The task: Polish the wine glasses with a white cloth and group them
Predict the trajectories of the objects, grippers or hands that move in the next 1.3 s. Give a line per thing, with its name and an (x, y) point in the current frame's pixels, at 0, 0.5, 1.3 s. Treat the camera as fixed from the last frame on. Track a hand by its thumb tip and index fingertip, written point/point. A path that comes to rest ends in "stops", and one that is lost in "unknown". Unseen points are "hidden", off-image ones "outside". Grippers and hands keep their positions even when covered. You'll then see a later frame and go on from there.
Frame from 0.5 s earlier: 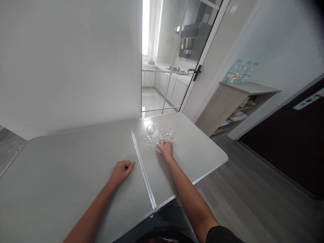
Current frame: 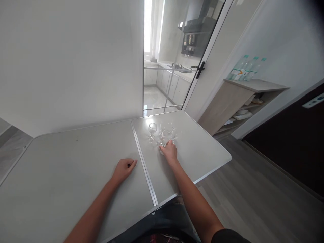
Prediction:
clear wine glass: (163, 148) (150, 163) (152, 158)
left hand: (136, 161)/(127, 167) (137, 161)/(129, 168) (139, 163)/(134, 172)
right hand: (161, 146)/(166, 145) (144, 167)/(148, 167) (146, 159)/(150, 162)

